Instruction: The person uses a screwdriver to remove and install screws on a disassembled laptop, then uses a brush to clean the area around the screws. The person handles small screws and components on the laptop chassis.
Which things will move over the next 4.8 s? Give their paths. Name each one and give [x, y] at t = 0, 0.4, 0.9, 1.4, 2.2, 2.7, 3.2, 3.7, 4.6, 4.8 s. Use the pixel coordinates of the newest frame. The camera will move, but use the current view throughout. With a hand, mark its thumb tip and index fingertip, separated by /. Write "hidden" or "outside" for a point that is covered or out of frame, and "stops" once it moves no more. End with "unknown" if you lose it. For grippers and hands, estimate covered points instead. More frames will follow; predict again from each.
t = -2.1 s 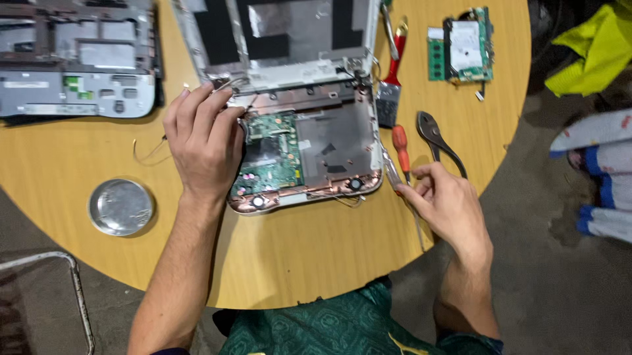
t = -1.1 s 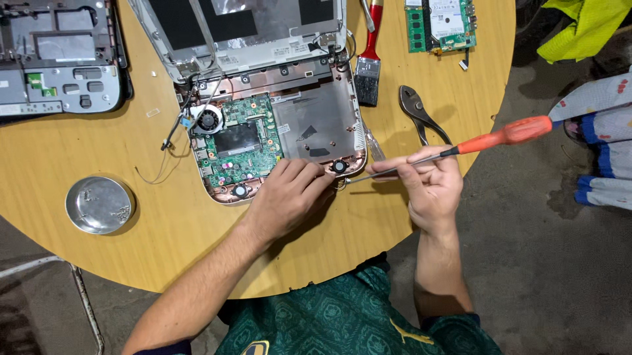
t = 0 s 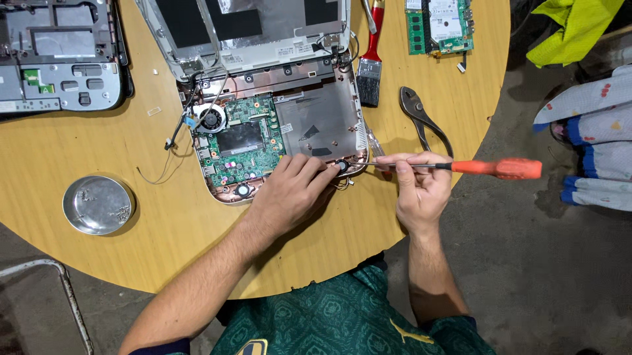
long orange-handled screwdriver: [446, 166] [426, 173] [405, 161] [393, 167] [388, 171] [405, 169] [437, 133] [456, 130] [448, 128] [446, 127]
left hand: [331, 183]/[333, 170] [333, 186]/[333, 171] [403, 175]/[427, 144] [415, 182]/[403, 163] [394, 182]/[381, 168] [393, 175]/[402, 167] [376, 156]/[379, 139] [345, 190]/[345, 177] [345, 192]/[342, 186] [341, 190]/[339, 185]
right hand: [402, 161]/[411, 162] [367, 166]/[377, 162] [374, 165]/[383, 166] [372, 183]/[377, 174] [357, 170]/[368, 169] [368, 170]/[373, 168] [388, 153]/[384, 145] [413, 155]/[414, 145] [404, 157]/[409, 150] [404, 155]/[409, 148]

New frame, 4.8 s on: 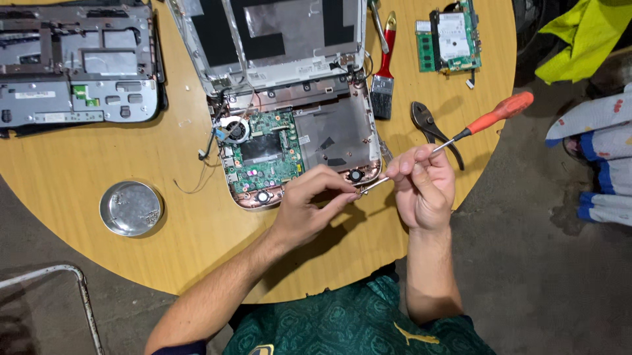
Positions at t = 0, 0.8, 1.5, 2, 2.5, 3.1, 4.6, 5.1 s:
long orange-handled screwdriver: [457, 137] [483, 99] [488, 117] [493, 134] [489, 134] [406, 160] [395, 171] [385, 167]
left hand: [357, 195]/[356, 190] [210, 197]/[207, 198] [322, 193]/[323, 189] [356, 175]/[355, 174] [349, 173]/[347, 170] [334, 174]/[336, 168] [395, 189]/[394, 180] [389, 180]/[375, 178]
right hand: [417, 163]/[421, 157] [431, 137]/[431, 124] [437, 151]/[438, 140] [448, 162]/[449, 153] [442, 162]/[443, 152] [368, 167]/[368, 164] [367, 177]/[368, 180] [368, 182]/[365, 186]

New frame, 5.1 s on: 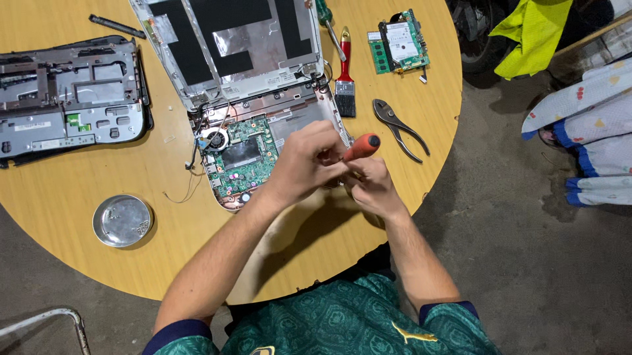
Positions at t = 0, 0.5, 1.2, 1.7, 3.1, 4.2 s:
long orange-handled screwdriver: [351, 154] [349, 156] [350, 163] [356, 149] [396, 121] [399, 126]
left hand: [351, 161]/[338, 159] [347, 169]/[337, 161] [348, 172]/[343, 164] [350, 158]/[355, 151] [321, 176]/[316, 171] [320, 175]/[316, 171]
right hand: [342, 174]/[338, 177] [326, 169]/[338, 164] [327, 177]/[338, 175] [344, 168]/[339, 167] [364, 143]/[362, 137] [366, 147]/[364, 142]

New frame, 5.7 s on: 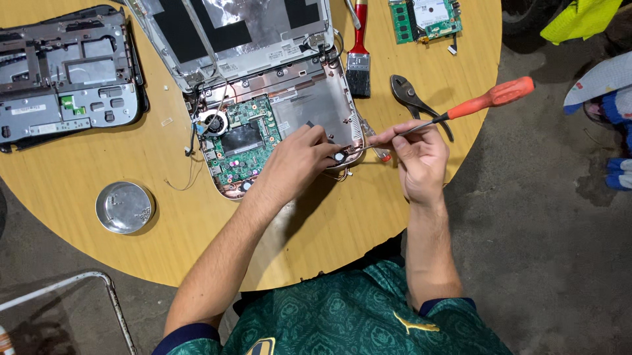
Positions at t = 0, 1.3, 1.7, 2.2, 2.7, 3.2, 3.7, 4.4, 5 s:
long orange-handled screwdriver: [440, 117] [392, 140] [358, 128] stops
small round black speaker: [340, 156] hidden hidden [316, 164] [321, 171] [321, 174] [320, 175] [311, 161] [302, 159]
left hand: [334, 164]/[335, 151] [324, 159]/[320, 154] [310, 165]/[305, 158] [301, 169]/[303, 161] [299, 181]/[307, 168] [296, 183]/[306, 171] [292, 183]/[306, 171] [295, 164]/[292, 163] [283, 152]/[286, 163]
right hand: [396, 136]/[398, 130] [399, 160]/[402, 147] [319, 173]/[320, 161] [308, 168]/[310, 147] [310, 179]/[308, 163] [308, 180]/[312, 165] [308, 181]/[319, 173] [319, 156]/[318, 150] [310, 159]/[312, 160]

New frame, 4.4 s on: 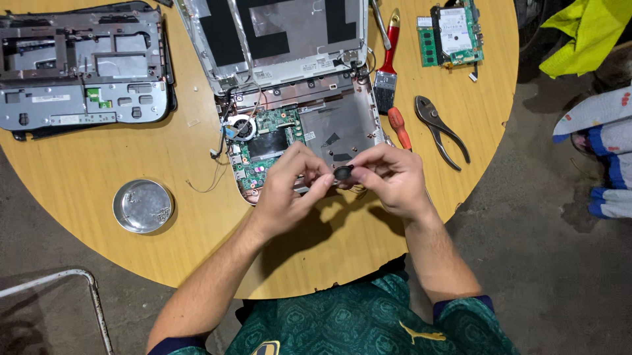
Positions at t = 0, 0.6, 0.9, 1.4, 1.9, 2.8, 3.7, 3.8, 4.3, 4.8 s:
small round black speaker: [343, 174] [331, 170] [334, 167] [333, 161] [329, 162] [333, 159] stops
left hand: [330, 176]/[327, 175] [318, 163]/[319, 174] [324, 165]/[320, 173] [323, 161]/[321, 163] [322, 158]/[322, 154] [322, 158]/[323, 153] [323, 160]/[322, 160] [323, 161]/[319, 163] [322, 159]/[322, 161] [329, 164]/[329, 160]
right hand: [354, 170]/[353, 164] [341, 171]/[342, 172] [345, 163]/[345, 161] [346, 161]/[348, 153] [336, 165]/[340, 157] [340, 163]/[343, 158] [340, 162]/[344, 155] [341, 163]/[344, 155] [339, 159]/[343, 158] [343, 160]/[342, 165]

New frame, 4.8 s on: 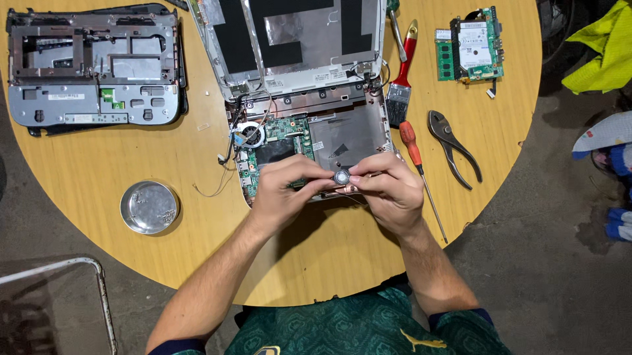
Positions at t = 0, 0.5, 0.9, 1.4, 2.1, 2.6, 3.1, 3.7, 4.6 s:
small round black speaker: [342, 177] [320, 168] [319, 166] [325, 164] [355, 183] [341, 189] [347, 184] [339, 175] [332, 163]
red-handled paintbrush: [403, 76] [403, 76] [403, 76] [403, 76] [403, 76] [403, 76] [403, 76] [403, 76] [425, 67]
left hand: [334, 179]/[334, 175] [318, 163]/[317, 159] [307, 151]/[307, 147] [301, 148]/[303, 144] [344, 199]/[337, 193] [339, 192]/[334, 181] [331, 186]/[327, 170] [334, 183]/[333, 182] [326, 170]/[323, 175]
right hand: [348, 175]/[348, 181] [377, 151]/[380, 150] [335, 174]/[332, 156] [323, 170]/[325, 157] [345, 190]/[349, 170] [334, 196]/[334, 178] [341, 192]/[345, 171] [338, 182]/[339, 171] [419, 57]/[422, 67]

